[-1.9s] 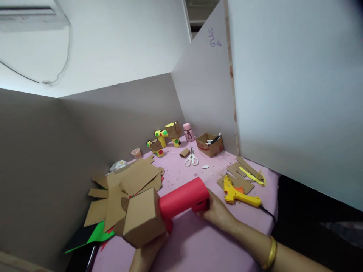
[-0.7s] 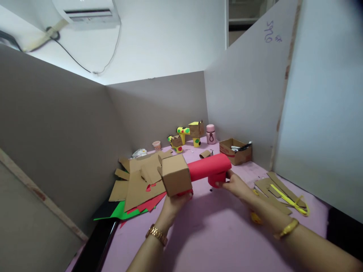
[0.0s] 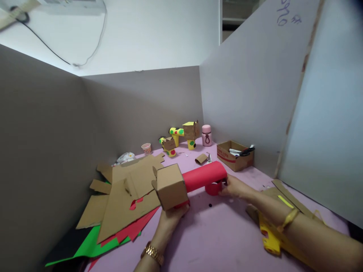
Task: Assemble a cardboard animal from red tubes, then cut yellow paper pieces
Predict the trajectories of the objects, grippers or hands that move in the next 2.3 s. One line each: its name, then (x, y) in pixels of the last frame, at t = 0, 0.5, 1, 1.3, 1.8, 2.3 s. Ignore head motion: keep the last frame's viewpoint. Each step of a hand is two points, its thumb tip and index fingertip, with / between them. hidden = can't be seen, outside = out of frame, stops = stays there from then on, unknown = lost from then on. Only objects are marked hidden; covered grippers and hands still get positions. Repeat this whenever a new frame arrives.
left hand: (189, 203)/(184, 202) (189, 201)/(184, 196) (190, 204)/(181, 191) (184, 209)/(173, 187) (188, 209)/(184, 201) (188, 209)/(181, 191)
right hand: (216, 189)/(213, 179) (226, 169)/(223, 158) (216, 192)/(199, 169) (215, 191)/(200, 169) (195, 219)/(195, 195) (173, 216)/(183, 191)

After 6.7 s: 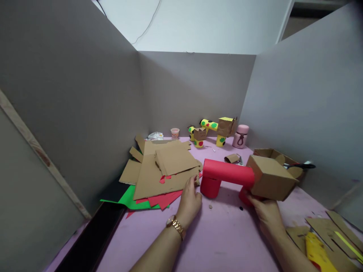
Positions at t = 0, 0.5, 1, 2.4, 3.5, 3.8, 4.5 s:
red tube animal with cardboard box head: hidden (251, 178) (246, 176) (245, 178) (228, 176) (225, 176) (217, 171)
left hand: (197, 195)/(200, 176) (189, 184)/(195, 182) (205, 201)/(204, 173) (192, 202)/(200, 186) (189, 179)/(191, 176) (198, 185)/(197, 181) (187, 175)/(185, 172)

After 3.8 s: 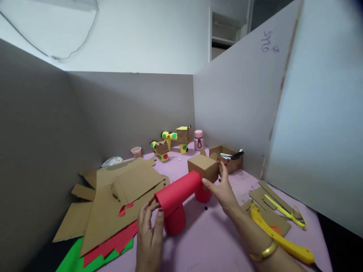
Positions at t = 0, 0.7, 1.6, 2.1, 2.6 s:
red tube animal with cardboard box head: (188, 187) (180, 185) (185, 161) (188, 151) (187, 154)
left hand: (159, 212)/(160, 207) (146, 205)/(147, 201) (166, 204)/(158, 193) (220, 198)/(213, 184) (203, 208)/(200, 196)
right hand: (204, 179)/(222, 162) (211, 172)/(213, 160) (212, 144)/(217, 146) unknown

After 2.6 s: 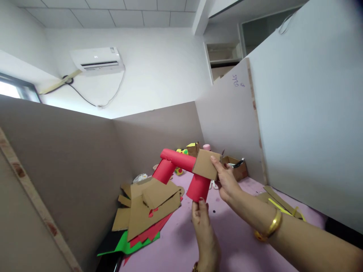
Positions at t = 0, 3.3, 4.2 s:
red tube animal with cardboard box head: (191, 165) (195, 214) (208, 223)
left hand: (199, 198)/(199, 192) (183, 232)/(195, 223) (197, 237)/(205, 230)
right hand: (213, 158)/(218, 156) (249, 261)/(243, 222) (218, 225)/(217, 236)

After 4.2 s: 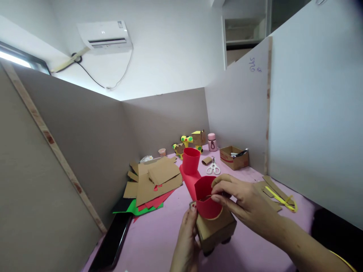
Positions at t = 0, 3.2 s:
red tube animal with cardboard box head: (205, 196) (185, 225)
left hand: (195, 204)/(202, 202) (189, 217)/(191, 224)

